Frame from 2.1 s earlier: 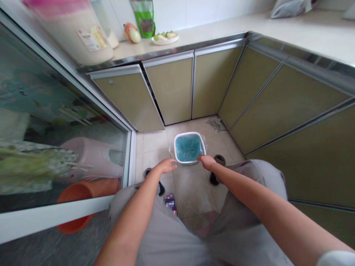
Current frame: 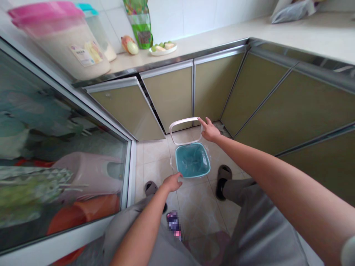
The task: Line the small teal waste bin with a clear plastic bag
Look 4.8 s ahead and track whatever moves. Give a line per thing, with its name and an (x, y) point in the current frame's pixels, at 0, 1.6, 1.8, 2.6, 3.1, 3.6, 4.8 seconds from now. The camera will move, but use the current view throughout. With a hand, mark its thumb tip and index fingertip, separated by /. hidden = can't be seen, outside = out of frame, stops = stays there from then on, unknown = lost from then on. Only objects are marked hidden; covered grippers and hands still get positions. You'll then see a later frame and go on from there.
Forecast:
clear plastic bag: (192, 160) (191, 160) (192, 162) (208, 209) (225, 247) (202, 208) (189, 192)
left hand: (181, 183)/(183, 177) (168, 161)/(170, 165) (166, 160)/(167, 165) (127, 235)/(140, 206) (144, 241)/(156, 205) (174, 189)/(176, 177) (175, 172)/(173, 164)
right hand: (203, 132)/(199, 118) (210, 150)/(212, 153) (209, 146)/(213, 149) (284, 197)/(289, 205) (299, 237)/(305, 252) (227, 183)/(232, 188) (207, 137)/(211, 130)

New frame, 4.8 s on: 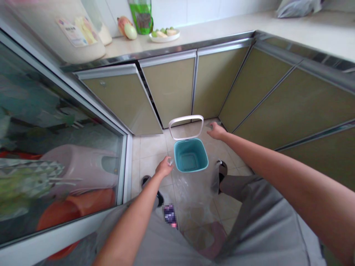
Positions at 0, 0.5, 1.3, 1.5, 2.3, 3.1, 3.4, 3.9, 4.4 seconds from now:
white hinged bin rim: (186, 128) (188, 133) (190, 154) stops
clear plastic bag: (187, 186) (190, 187) (192, 190) (193, 191) (195, 200) (195, 200) (195, 200) (195, 200) (192, 192)
left hand: (174, 166)/(171, 159) (173, 168)/(177, 167) (172, 163)/(173, 161) (173, 164)/(175, 162) (182, 194)/(174, 200) (120, 112)/(155, 144) (152, 105)/(167, 124) (170, 166)/(167, 167) (173, 164)/(171, 164)
right hand: (207, 132)/(210, 125) (204, 131)/(204, 128) (209, 167)/(206, 162) (210, 168)/(206, 163) (223, 193)/(230, 201) (353, 62)/(270, 121) (231, 101)/(223, 122) (206, 166)/(204, 164) (205, 172)/(201, 169)

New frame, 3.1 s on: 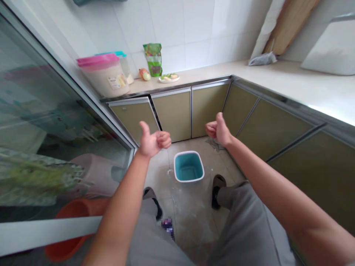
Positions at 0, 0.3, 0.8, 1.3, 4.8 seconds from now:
white hinged bin rim: (189, 166) (189, 166) (189, 166) (189, 166) (186, 141)
clear plastic bag: (190, 205) (190, 205) (190, 205) (188, 198) (191, 254)
left hand: (145, 128)/(158, 146) (158, 124)/(168, 137) (170, 175)/(168, 176) (173, 173)/(171, 173) (163, 202)/(157, 202)
right hand: (230, 112)/(220, 134) (211, 122)/(208, 136) (201, 176)/(200, 175) (200, 182)/(198, 180) (220, 213)/(225, 214)

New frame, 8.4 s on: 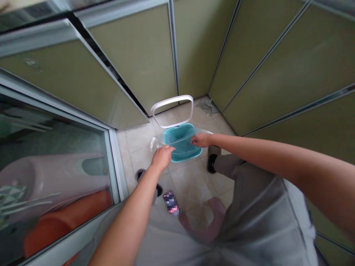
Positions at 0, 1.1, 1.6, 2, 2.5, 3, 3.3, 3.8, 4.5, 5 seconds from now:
white hinged bin rim: (172, 112) (172, 112) (172, 112) (172, 112) (172, 112) (179, 128) (184, 137) (173, 111) (175, 114) (175, 114)
left hand: (170, 152)/(176, 150) (167, 164)/(168, 165) (168, 164)/(169, 164) (163, 147)/(164, 150) (162, 137)/(162, 142) (164, 140)/(163, 140) (164, 139)/(161, 134) (161, 119)/(161, 126) (163, 134)/(162, 134) (160, 134)/(160, 136)
right hand: (195, 145)/(191, 146) (206, 155)/(205, 157) (203, 154)/(205, 154) (199, 139)/(201, 144) (196, 129)/(197, 133) (196, 131)/(195, 131) (196, 129)/(196, 131) (196, 128)/(197, 130) (196, 129)/(197, 131) (195, 126)/(196, 128)

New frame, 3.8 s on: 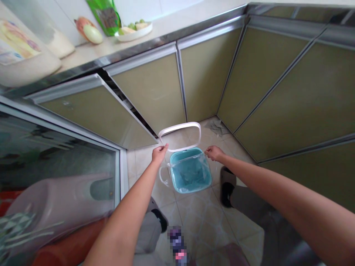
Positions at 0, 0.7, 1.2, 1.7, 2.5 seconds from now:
left hand: (168, 144)/(167, 150) (169, 159)/(169, 159) (167, 159)/(167, 160) (169, 154)/(169, 156) (164, 151)/(165, 150)
right hand: (205, 153)/(206, 155) (205, 153)/(206, 156) (204, 150)/(204, 153) (202, 149)/(203, 151) (204, 149)/(204, 147)

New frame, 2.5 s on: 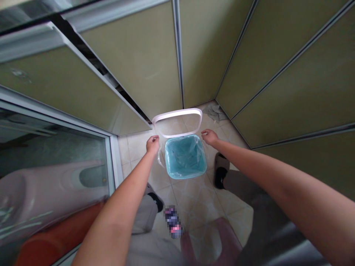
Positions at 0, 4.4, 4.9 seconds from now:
white hinged bin rim: (177, 123) (177, 123) (186, 160)
left hand: (159, 137)/(159, 136) (171, 174)/(165, 157) (174, 182)/(171, 167)
right hand: (201, 135)/(201, 133) (180, 160)/(182, 157) (204, 180)/(201, 175)

